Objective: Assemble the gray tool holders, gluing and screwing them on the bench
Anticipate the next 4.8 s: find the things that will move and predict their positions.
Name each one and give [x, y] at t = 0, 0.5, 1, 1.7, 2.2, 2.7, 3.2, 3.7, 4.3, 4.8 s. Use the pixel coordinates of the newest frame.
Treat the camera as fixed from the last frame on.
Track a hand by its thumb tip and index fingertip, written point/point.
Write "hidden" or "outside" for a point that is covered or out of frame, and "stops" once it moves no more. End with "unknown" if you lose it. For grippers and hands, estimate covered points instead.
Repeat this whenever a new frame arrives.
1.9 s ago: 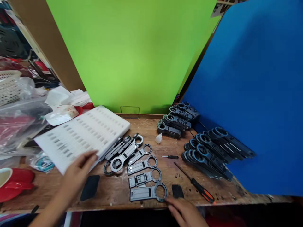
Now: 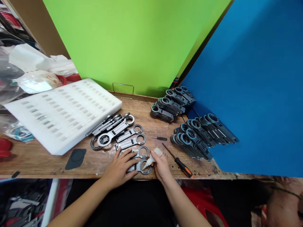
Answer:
small glue bottle: [154, 156] [150, 157] [149, 155] [148, 154] [149, 151] [152, 149] [158, 150] [160, 155] [161, 162] [159, 149]
right hand: [151, 150]/[151, 153] [146, 154]/[147, 154] [144, 152]/[145, 155] [143, 151]/[143, 155] [145, 147]/[145, 152] [150, 144]/[150, 149] [155, 146]/[154, 150] [157, 152]/[156, 156] [157, 157]/[157, 161] [161, 142]/[158, 148]

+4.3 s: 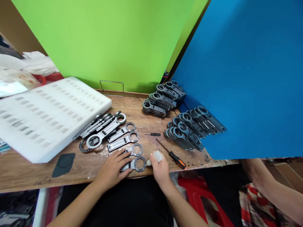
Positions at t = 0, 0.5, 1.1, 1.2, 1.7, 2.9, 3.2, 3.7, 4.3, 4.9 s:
small glue bottle: [155, 158] [152, 145] [143, 143] [142, 143] [141, 140] [150, 138] [152, 142] [156, 140] [143, 130] [139, 130]
left hand: [131, 169]/[133, 159] [130, 169]/[133, 159] [130, 169]/[133, 160] [130, 169]/[133, 160] [130, 169]/[133, 161] [130, 168]/[132, 160] [130, 168]/[132, 160] [130, 169]/[134, 160] [127, 142]/[127, 137] [127, 142]/[127, 136]
right hand: [150, 153]/[151, 157] [153, 138]/[152, 144] [139, 140]/[140, 143] [138, 140]/[139, 143] [137, 138]/[138, 141] [147, 135]/[148, 138] [148, 139]/[149, 141] [155, 134]/[155, 140] [139, 127]/[141, 131] [135, 128]/[137, 130]

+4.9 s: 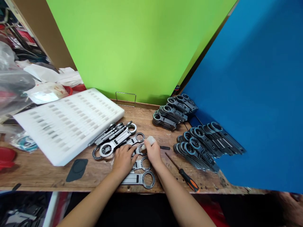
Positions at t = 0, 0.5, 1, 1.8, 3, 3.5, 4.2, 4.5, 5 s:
small glue bottle: [149, 142] [149, 137] [154, 136] [158, 143] [149, 132] [146, 129] [152, 127] [153, 129] [160, 131]
right hand: [145, 140]/[147, 142] [146, 135]/[147, 138] [151, 133]/[152, 136] [155, 141]/[156, 143] [146, 130]/[147, 135] [144, 127]/[145, 130] [150, 125]/[151, 128] [151, 128]/[152, 130] [161, 126]/[160, 131]

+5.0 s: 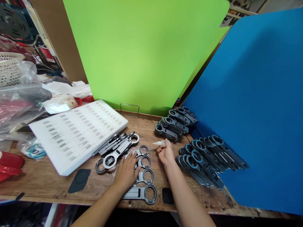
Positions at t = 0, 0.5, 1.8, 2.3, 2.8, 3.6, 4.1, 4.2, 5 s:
small glue bottle: [162, 143] [156, 141] stops
white slotted foam tray: [80, 133] [80, 133] [72, 125] [73, 119] [96, 118] [63, 113] [69, 117] [69, 118] [65, 116]
small clear round lens: hidden hidden hidden hidden hidden hidden [87, 134] [87, 134] [144, 149]
left hand: [138, 166]/[139, 161] [138, 167]/[140, 160] [46, 159]/[40, 147] [39, 155]/[34, 143] [62, 160]/[60, 144] [42, 152]/[39, 143] [59, 150]/[54, 144] [61, 149]/[55, 144] [129, 169]/[133, 164]
right hand: [163, 138]/[162, 143] [156, 139]/[156, 139] unknown

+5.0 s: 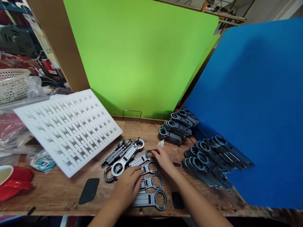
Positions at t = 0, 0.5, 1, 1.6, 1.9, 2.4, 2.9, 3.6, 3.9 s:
left hand: [138, 176]/[142, 170] [146, 165]/[148, 159] [151, 164]/[150, 158] [149, 170]/[151, 163] [98, 173]/[101, 166] [82, 169]/[85, 167] [65, 158]/[65, 155] [95, 158]/[97, 159] [143, 182]/[144, 186]
right hand: [153, 151]/[152, 152] [152, 150]/[148, 150] [156, 157]/[151, 155] [156, 152]/[150, 148] [107, 163]/[101, 161] [84, 156]/[83, 157] [105, 160]/[101, 161] [159, 162]/[155, 161] [154, 162]/[151, 163]

